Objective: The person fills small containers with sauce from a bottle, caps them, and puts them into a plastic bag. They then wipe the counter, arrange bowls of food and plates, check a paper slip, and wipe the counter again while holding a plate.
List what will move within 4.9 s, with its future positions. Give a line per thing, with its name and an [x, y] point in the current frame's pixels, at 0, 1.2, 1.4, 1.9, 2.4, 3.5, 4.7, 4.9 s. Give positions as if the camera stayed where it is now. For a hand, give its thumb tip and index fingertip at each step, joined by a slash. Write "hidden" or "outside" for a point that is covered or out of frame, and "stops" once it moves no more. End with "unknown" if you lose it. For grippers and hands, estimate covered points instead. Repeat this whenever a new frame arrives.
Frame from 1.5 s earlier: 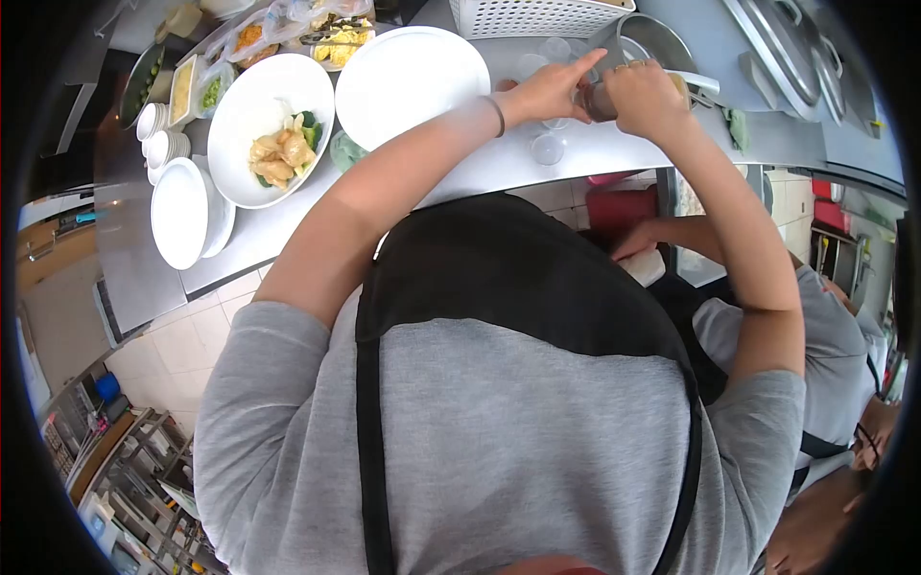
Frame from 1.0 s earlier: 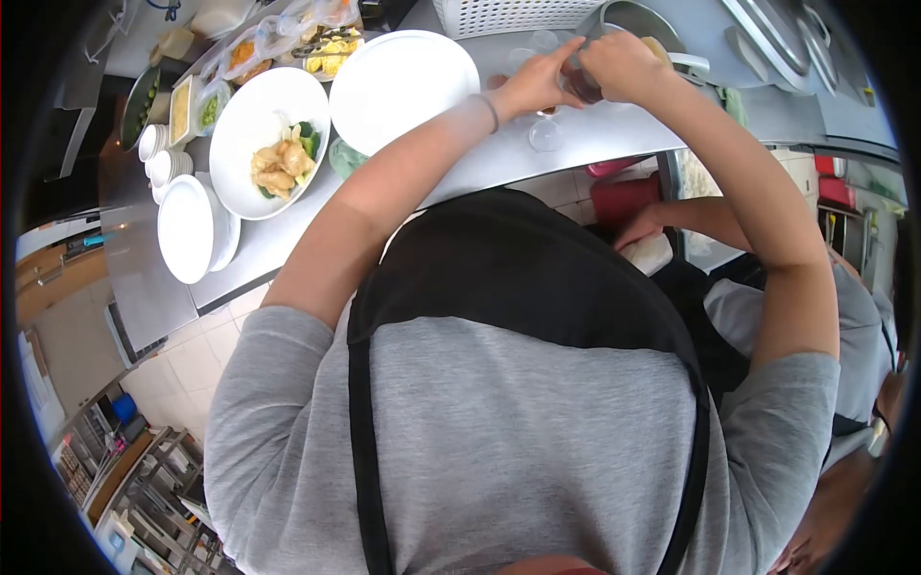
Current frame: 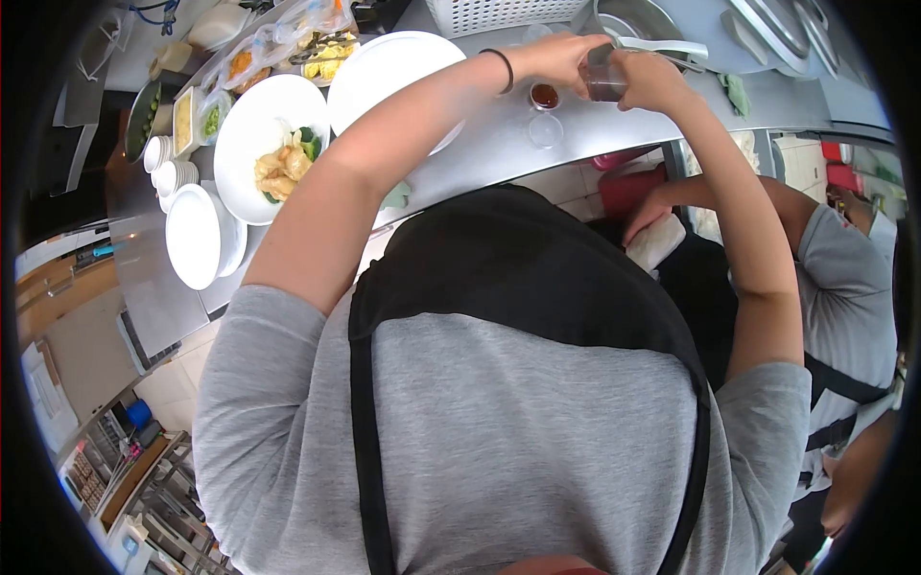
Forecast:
sauce squeeze bottle: [610, 81] [617, 17] [617, 17] [616, 20] [618, 21] [611, 89] stops
small clear sauce cup: hidden hidden hidden hidden hidden hidden [550, 88] [529, 142]
left hand: [583, 87]/[612, 38] [599, 45]/[599, 3] [598, 44]/[595, 4] [598, 47]/[593, 13] [597, 47]/[599, 10] [544, 25]/[550, 14] [545, 78]/[551, 58] [523, 130]/[525, 117]
right hand: [630, 99]/[621, 66] [599, 28]/[599, 15] [596, 30]/[594, 14] [596, 30]/[596, 17] [600, 32]/[598, 20] [599, 101]/[629, 90] [603, 99]/[625, 86] unknown

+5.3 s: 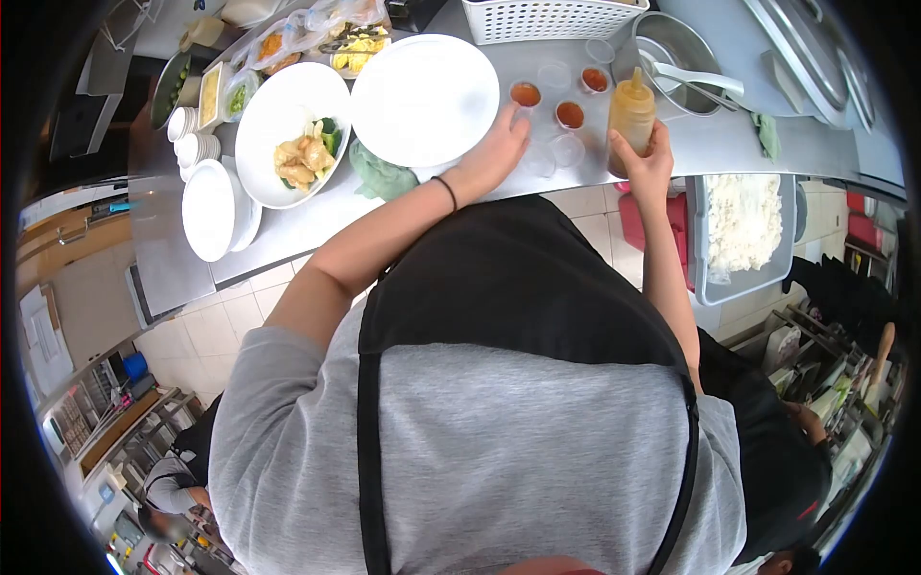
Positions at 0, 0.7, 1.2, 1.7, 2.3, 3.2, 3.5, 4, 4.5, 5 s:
sauce squeeze bottle: [630, 118] [603, 108] [615, 101] [610, 92] [607, 88] [602, 125] [613, 137] [733, 5] outside outside
left hand: [526, 137]/[526, 122] [572, 111]/[594, 54] [569, 132]/[571, 55] [563, 132]/[561, 58] [565, 128]/[564, 56] [574, 129]/[593, 62] [578, 114]/[591, 48] [491, 66]/[487, 17] [468, 79]/[466, 41] [501, 92]/[505, 56]
right hand: [613, 130]/[639, 112] [630, 117]/[616, 74] [606, 107]/[588, 91] [572, 107]/[577, 95] [574, 106]/[581, 94] [620, 130]/[610, 97] [612, 156]/[620, 115] [727, 6]/outside [666, 1]/outside [601, 136]/[588, 110]

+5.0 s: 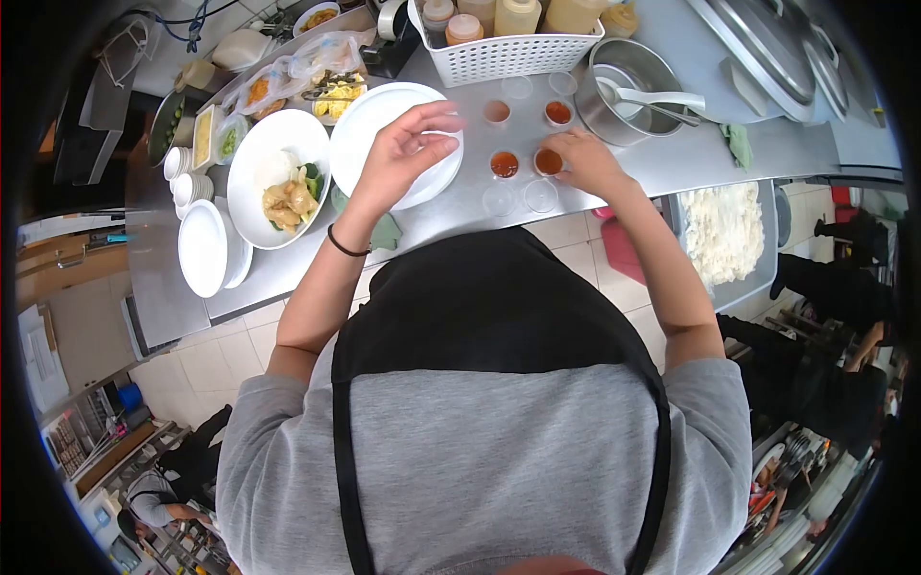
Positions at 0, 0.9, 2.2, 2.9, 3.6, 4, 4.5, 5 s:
small clear sauce cup: [548, 161] [533, 118] hidden [542, 186] stops
small clear sauce cup: [497, 111] [497, 111] [497, 111] hidden hidden [498, 114] [522, 114] [533, 119]
small clear sauce cup: [504, 164] [504, 164] [514, 154] [522, 124] [547, 166] [551, 176] stops
left hand: [454, 139]/[458, 104] [524, 116]/[525, 115] [458, 110]/[457, 85] [511, 123]/[510, 115] [525, 130]/[505, 106] [505, 120]/[500, 97] [521, 121]/[529, 80] [529, 119]/[513, 99]
right hand: [564, 167]/[549, 144] [527, 128]/[542, 102] [513, 168]/[506, 135] [520, 123]/[525, 106] [546, 153]/[554, 144] [550, 161]/[554, 156] [566, 123]/[557, 119] [550, 104]/[537, 109]

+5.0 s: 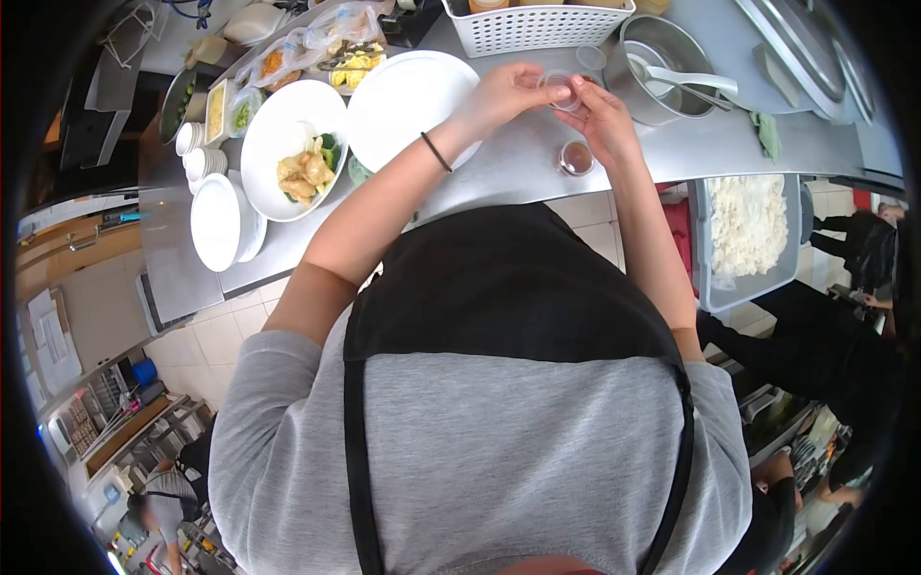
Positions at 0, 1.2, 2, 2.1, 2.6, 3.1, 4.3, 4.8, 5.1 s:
small clear sauce cup: [585, 87] [585, 87] [585, 87] [585, 87] [583, 87] [567, 89] [557, 115] [554, 131] [553, 129]
small clear sauce cup: [563, 91] [560, 88] [557, 100] [555, 109] [546, 135] stops
left hand: [559, 90]/[541, 70] [559, 85]/[558, 70] [557, 102]/[552, 91] [553, 106]/[547, 97] [554, 103]/[548, 87] [555, 67]/[558, 73] [555, 109]/[552, 96] [549, 137]/[549, 111] [545, 129]/[541, 120]
right hand: [580, 76]/[566, 81] [569, 71]/[561, 71] [553, 91]/[557, 87] [569, 85]/[584, 80] [574, 89]/[594, 68] [553, 107]/[573, 63] [572, 113]/[581, 105] [575, 123]/[580, 116] [554, 125]/[562, 118]

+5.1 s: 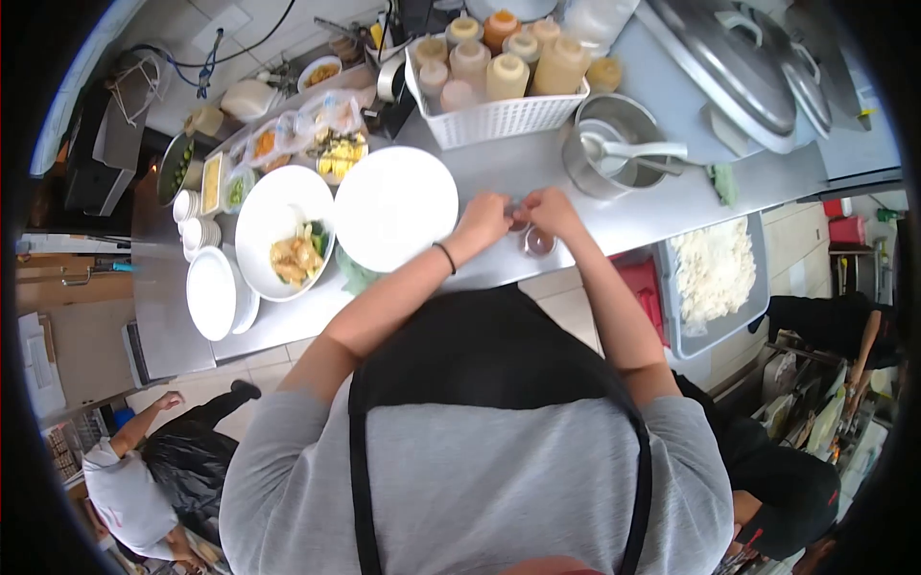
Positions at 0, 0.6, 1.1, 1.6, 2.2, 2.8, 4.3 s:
clear plastic bag: hidden hidden outside outside hidden [359, 123] [744, 166]
left hand: [510, 217]/[506, 209] [501, 210]/[492, 177] [395, 240]/[387, 217] [374, 241]/[369, 213] [281, 235]/[276, 205] [374, 152]/[366, 117] [341, 134]/[339, 135]
right hand: [518, 212]/[525, 204] outside outside outside unknown

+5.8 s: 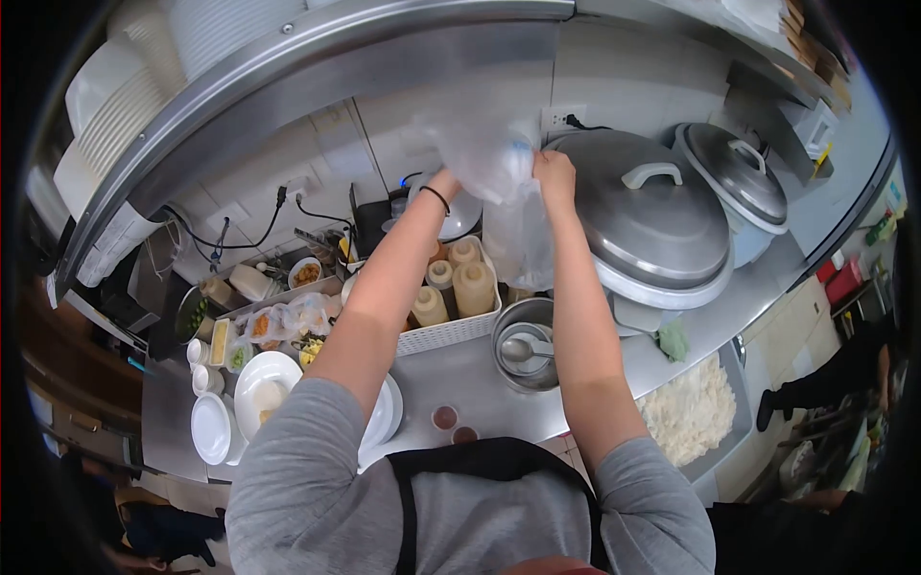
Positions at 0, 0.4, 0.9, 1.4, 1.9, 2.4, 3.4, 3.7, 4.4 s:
clear plastic bag: [530, 241] [533, 258] [526, 280] [487, 316] [347, 340] [318, 364] [325, 386] [339, 371] [348, 372]
clear plastic bag: [482, 144] [499, 144] [488, 162] [500, 156] [500, 156] [500, 156] hidden hidden hidden
left hand: [497, 154]/[494, 149] [497, 180]/[490, 177] [478, 207]/[481, 209] [467, 286]/[472, 286] [289, 336]/[292, 331] [297, 377]/[291, 371] [305, 363]/[307, 351] [311, 368]/[306, 358] [320, 374]/[335, 359]
right hand: [536, 147]/[537, 161] [539, 180]/[544, 174] [530, 203]/[536, 193] [475, 220]/[485, 217] [418, 367]/[411, 329] [395, 366]/[404, 348] [341, 394]/[344, 378] [381, 358]/[384, 357] [438, 414]/[436, 392]

